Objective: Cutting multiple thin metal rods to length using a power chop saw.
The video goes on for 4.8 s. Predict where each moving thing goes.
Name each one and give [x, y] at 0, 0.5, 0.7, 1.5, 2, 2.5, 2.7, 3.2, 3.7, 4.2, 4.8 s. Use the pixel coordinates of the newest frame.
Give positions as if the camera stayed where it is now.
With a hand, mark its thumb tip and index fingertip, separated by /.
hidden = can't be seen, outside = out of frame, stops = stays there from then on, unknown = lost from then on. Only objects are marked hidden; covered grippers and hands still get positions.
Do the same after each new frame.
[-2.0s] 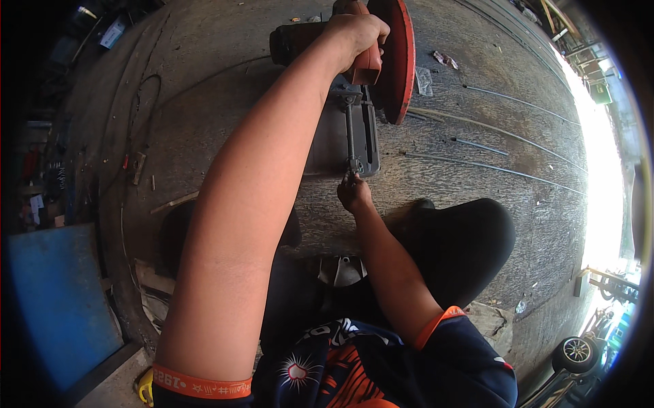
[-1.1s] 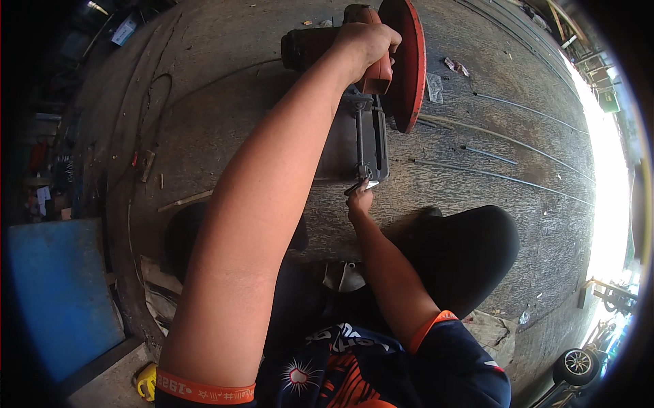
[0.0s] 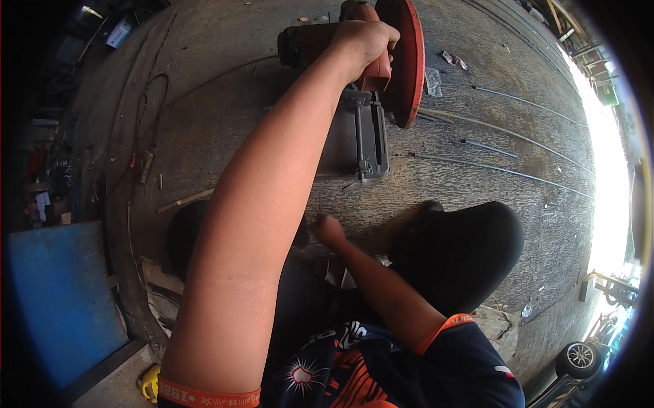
short metal rod: hidden hidden hidden hidden hidden hidden [285, 106] [308, 108] [297, 108] [160, 72] outside
left hand: [395, 43]/[390, 47] [392, 44]/[388, 46] [393, 44]/[388, 47] [395, 46]/[388, 49] [394, 45]/[389, 48] [395, 41]/[388, 47] [357, 37]/[346, 43] [304, 111]/[300, 118] [275, 103]/[278, 104] [126, 76]/[133, 79] outside
right hand: [311, 227]/[322, 222] [307, 232]/[309, 227] [304, 228]/[310, 222] [333, 194]/[346, 193] [367, 184]/[362, 183] [344, 188]/[353, 187] [366, 180]/[368, 183] [322, 210]/[323, 205] [316, 208]/[316, 203] [227, 157]/[225, 148] [453, 7]/outside

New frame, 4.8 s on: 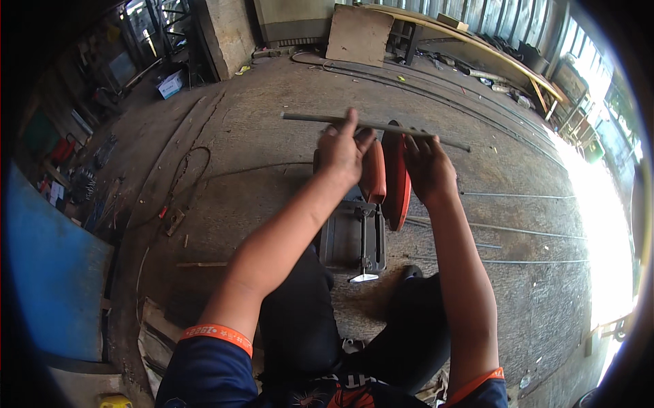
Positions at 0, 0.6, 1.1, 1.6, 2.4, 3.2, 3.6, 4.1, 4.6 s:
short metal rod: [376, 125] [391, 127] [449, 179] [404, 237] [392, 241] [402, 239] [402, 235] [399, 237] [398, 240]
red chop saw: [370, 194] [370, 194] [375, 190] [367, 181] [358, 181] stops
left hand: [350, 110]/[351, 115] [372, 120]/[371, 122] [398, 158]/[385, 140] [370, 150]/[362, 137] [364, 140]/[351, 132] [372, 141]/[357, 133] [367, 149]/[347, 134] [373, 148]/[357, 135] [373, 147]/[353, 133]
right hand: [430, 138]/[414, 129] [423, 135]/[418, 133] [445, 190]/[444, 193] [404, 229]/[399, 242] [392, 232]/[391, 242] [398, 233]/[395, 228] [399, 233]/[396, 221] [394, 235]/[394, 224] [394, 235]/[393, 229]

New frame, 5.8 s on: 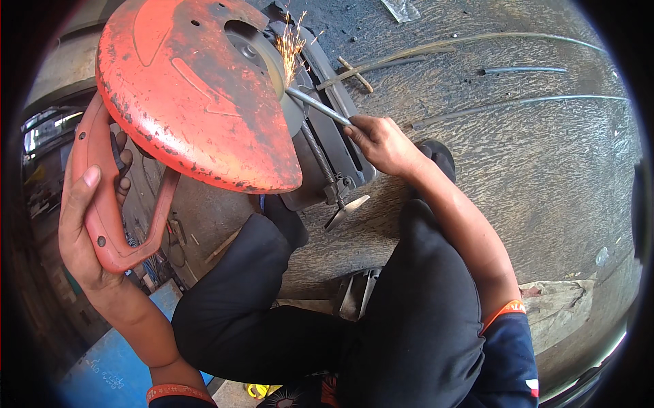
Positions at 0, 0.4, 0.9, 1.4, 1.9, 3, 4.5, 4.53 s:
short metal rod: [368, 136] [369, 136] [368, 132] [375, 123] [368, 133] [382, 126] [375, 131] [376, 131]
red chop saw: [213, 112] [212, 113] [212, 114] [211, 115] [212, 116] [215, 117] [218, 125] [218, 125]
left hand: [85, 165]/[96, 134] [83, 163]/[92, 137] [82, 162]/[94, 135] [89, 167]/[99, 134] [82, 163]/[95, 134] [85, 178]/[94, 153] [74, 179]/[102, 106] [75, 180]/[102, 107]
right hand: [347, 130]/[356, 134] [348, 132]/[356, 133] [349, 132]/[346, 116] [358, 112]/[362, 131] [348, 123]/[350, 143] [357, 117]/[369, 128] [347, 121]/[356, 120] [349, 120]/[358, 122]

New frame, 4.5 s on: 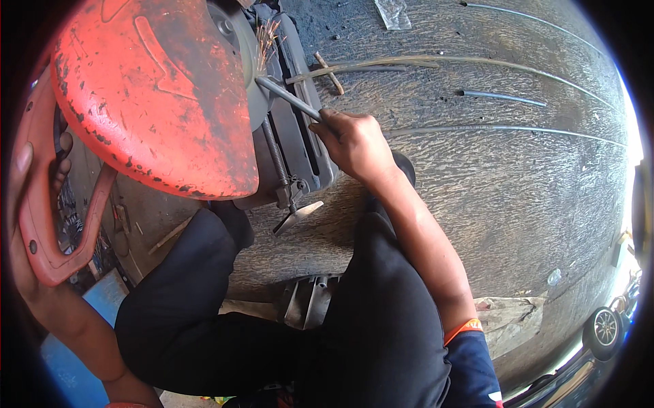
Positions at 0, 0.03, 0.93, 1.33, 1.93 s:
right hand: [314, 122]/[323, 122] [316, 121]/[324, 123] [310, 125]/[319, 132] [314, 128]/[322, 127] [319, 124]/[315, 144]

